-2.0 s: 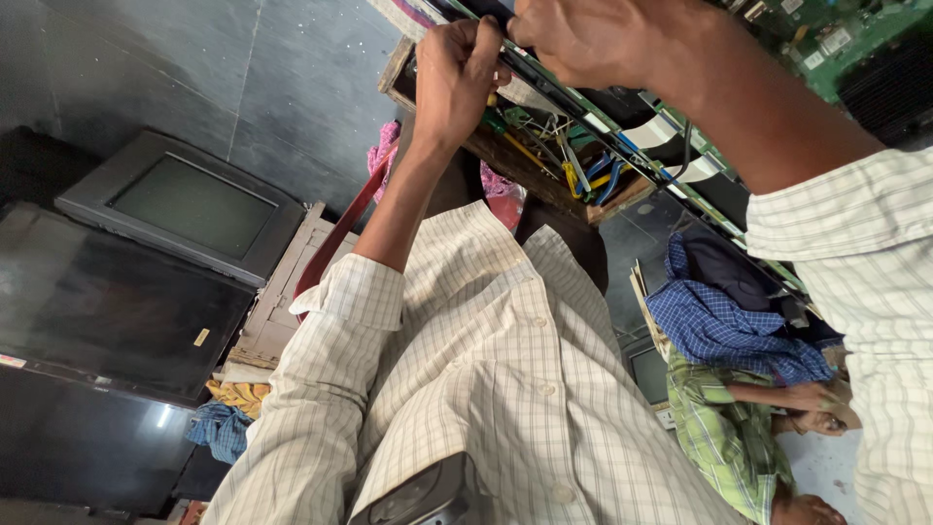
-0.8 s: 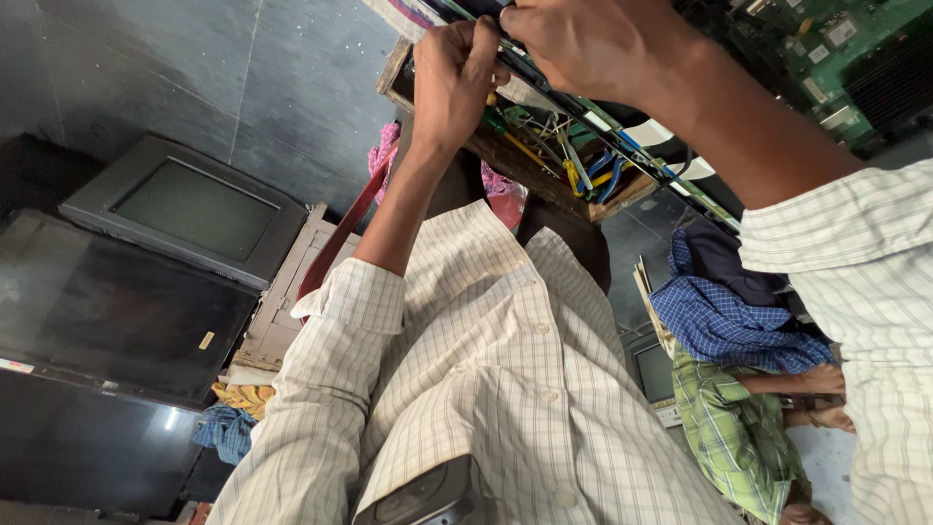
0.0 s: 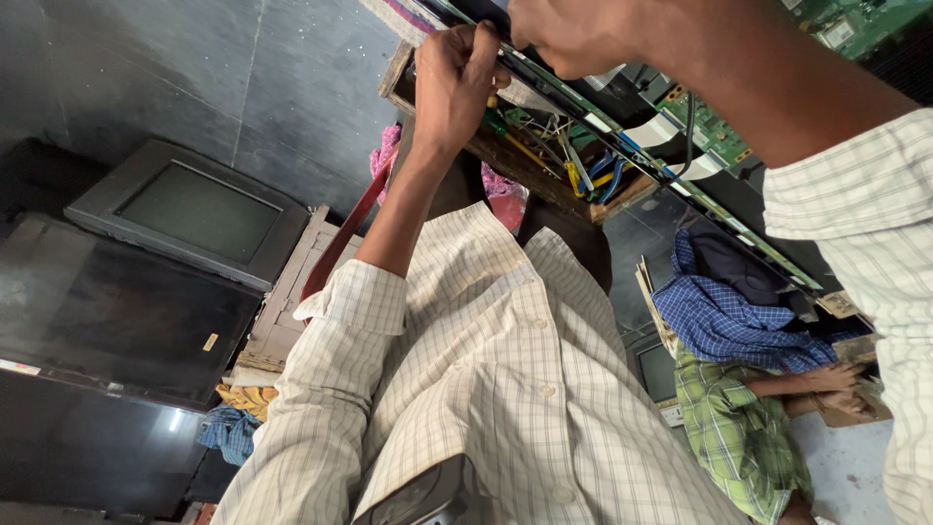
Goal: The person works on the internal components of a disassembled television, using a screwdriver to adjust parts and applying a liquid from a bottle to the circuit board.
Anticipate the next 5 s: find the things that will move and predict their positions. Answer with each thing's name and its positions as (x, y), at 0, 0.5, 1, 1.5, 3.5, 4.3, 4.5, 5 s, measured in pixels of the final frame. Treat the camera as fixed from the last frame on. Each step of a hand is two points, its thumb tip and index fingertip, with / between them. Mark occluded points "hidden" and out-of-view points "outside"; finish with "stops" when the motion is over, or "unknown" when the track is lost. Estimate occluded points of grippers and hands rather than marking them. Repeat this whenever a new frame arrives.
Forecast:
left hand: (491, 21)/(493, 68) (497, 20)/(497, 72) (498, 17)/(503, 63) (497, 19)/(508, 58) (504, 23)/(511, 67) outside/(504, 45) outside/(504, 43) (490, 1)/(502, 40)
right hand: (546, 27)/(559, 31) (548, 38)/(547, 25) (545, 35)/(537, 32) (550, 12)/(567, 9) unknown

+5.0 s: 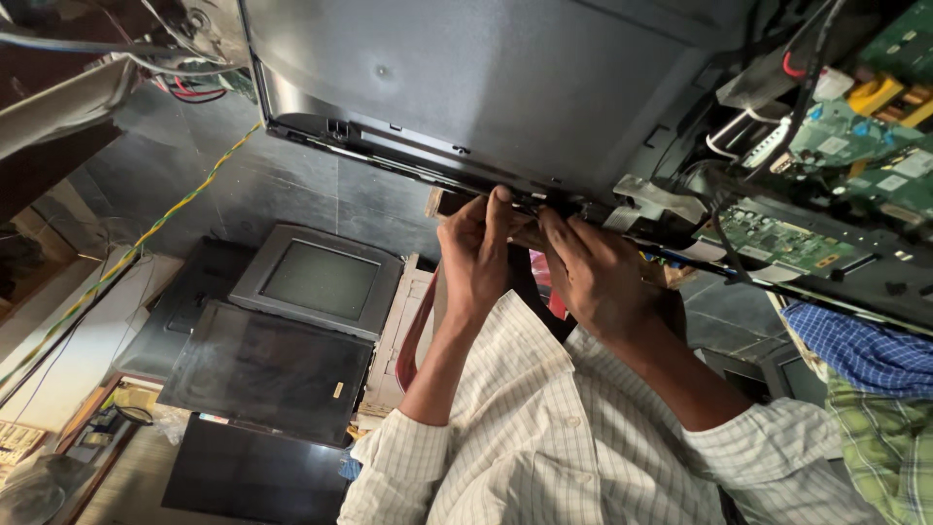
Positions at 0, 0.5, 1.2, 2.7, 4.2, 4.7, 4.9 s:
orange-handled utility knife: hidden (523, 200) (503, 195) hidden hidden hidden hidden
left hand: (499, 191)/(521, 207) (503, 186)/(519, 212) (491, 181)/(506, 209) (489, 171)/(498, 205) stops
right hand: (548, 237)/(544, 209) (549, 228)/(540, 194) (533, 203)/(519, 178) (553, 182)/(557, 179) (512, 179)/(504, 165) (528, 186)/(535, 184) (526, 188)/(546, 189)

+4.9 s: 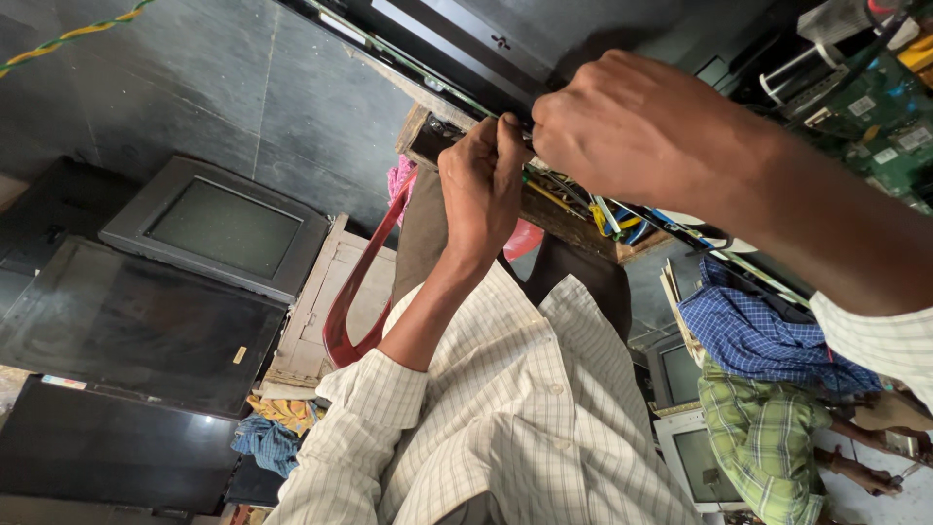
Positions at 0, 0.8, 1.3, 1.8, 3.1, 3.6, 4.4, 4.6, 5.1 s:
orange-handled utility knife: hidden (511, 99) (327, 9) hidden hidden (683, 171) (706, 234) (715, 232) (727, 236)
left hand: (511, 114)/(511, 161) (497, 101)/(487, 158) (347, 37)/(322, 67) (327, 32)/(274, 9) (327, 35)/(268, 18) (368, 10)/outside (661, 209)/(648, 214) (657, 193)/(638, 210) (668, 179)/(648, 202)
right hand: (560, 138)/(576, 144) (536, 110)/(522, 87) (379, 43)/(353, 6) (357, 65)/(315, 12) (362, 47)/(363, 43) (704, 193)/(696, 151) (694, 227)/(705, 210) (700, 223)/(701, 213) (710, 241)/(704, 235)

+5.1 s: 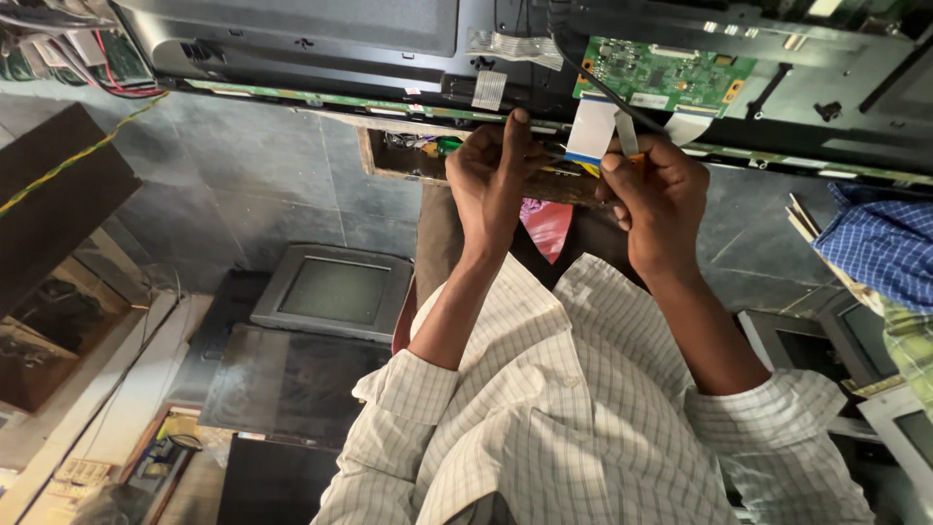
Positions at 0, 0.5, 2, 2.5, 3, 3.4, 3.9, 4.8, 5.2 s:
orange-handled utility knife: (631, 149) (618, 138) (568, 140) (518, 131) (474, 123) (485, 112) (485, 117) (496, 116) hidden
white ribbon cable with blue ends: (590, 130) (590, 130) (516, 75) (508, 61) (506, 65) (513, 59) (509, 64) (510, 66) (513, 52)
left hand: (518, 115)/(532, 148) (535, 109)/(543, 146) (491, 100)/(491, 105) (448, 124)/(442, 115) (458, 108)/(485, 143) (463, 110)/(481, 136) (463, 116)/(492, 139) (466, 115)/(489, 139) (477, 122)/(494, 138)
right hand: (611, 161)/(610, 157) (608, 155)/(600, 147) (560, 139)/(550, 120) (510, 116)/(494, 108) (502, 125)/(489, 120) (507, 117)/(514, 107) (510, 118)/(508, 111) (514, 115)/(514, 105) (515, 103)/(489, 101)

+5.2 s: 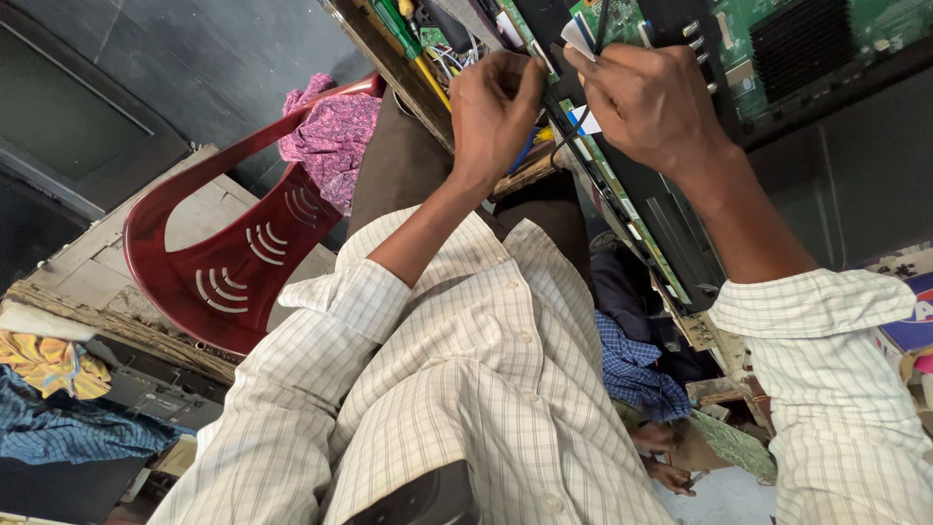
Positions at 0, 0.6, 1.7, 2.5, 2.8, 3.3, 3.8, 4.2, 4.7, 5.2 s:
white ribbon cable with blue ends: (579, 36) (560, 46) (563, 59) (573, 39) (563, 46) (564, 57) (559, 56) (563, 61) (569, 55) (568, 67)
left hand: (545, 60)/(533, 87) (554, 76)/(539, 96) (553, 90)/(533, 108) (560, 75)/(538, 101) (556, 75)/(536, 100) (551, 83)/(535, 106) (552, 94)/(532, 105) (557, 89)/(532, 109) (558, 62)/(544, 96) (554, 58)/(545, 88)
right hand: (586, 74)/(569, 53) (570, 79)/(574, 75) (593, 89)/(583, 82) (583, 74)/(570, 58) (571, 77)/(574, 75) (589, 88)/(580, 83) (597, 87)/(581, 78) (597, 92)/(582, 78) (597, 90)/(594, 76) (603, 89)/(586, 77)

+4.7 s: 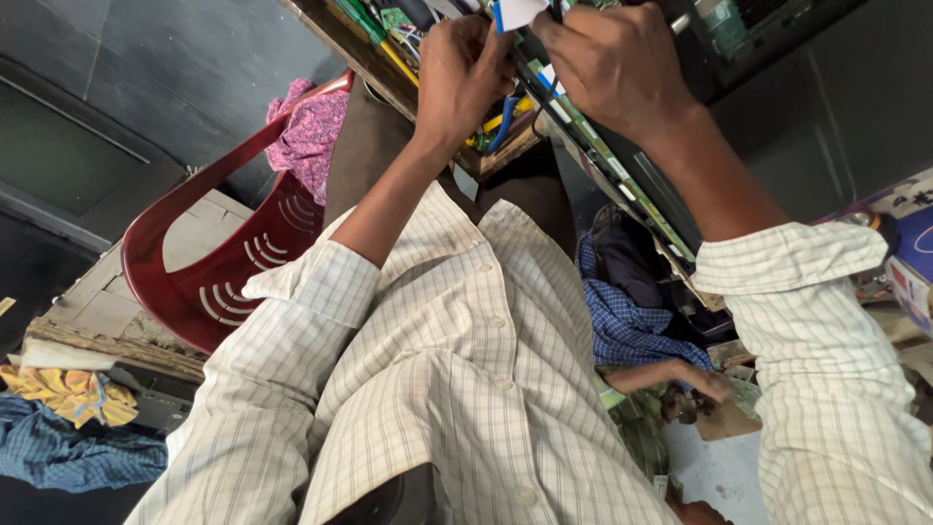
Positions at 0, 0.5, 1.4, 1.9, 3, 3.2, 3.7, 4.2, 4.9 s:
white ribbon cable with blue ends: (519, 12) (520, 24) (505, 27) (500, 40) stops
left hand: (507, 20)/(502, 60) (502, 15)/(501, 52) (498, 27)/(493, 60) (489, 30)/(486, 51) stops
right hand: (551, 42)/(545, 28) (555, 40)/(535, 29) (555, 52)/(537, 42) (553, 57)/(539, 43) (554, 54)/(538, 56) (550, 50)/(540, 52) (545, 55)/(534, 48) (543, 66)/(529, 55) (544, 63)/(535, 56)

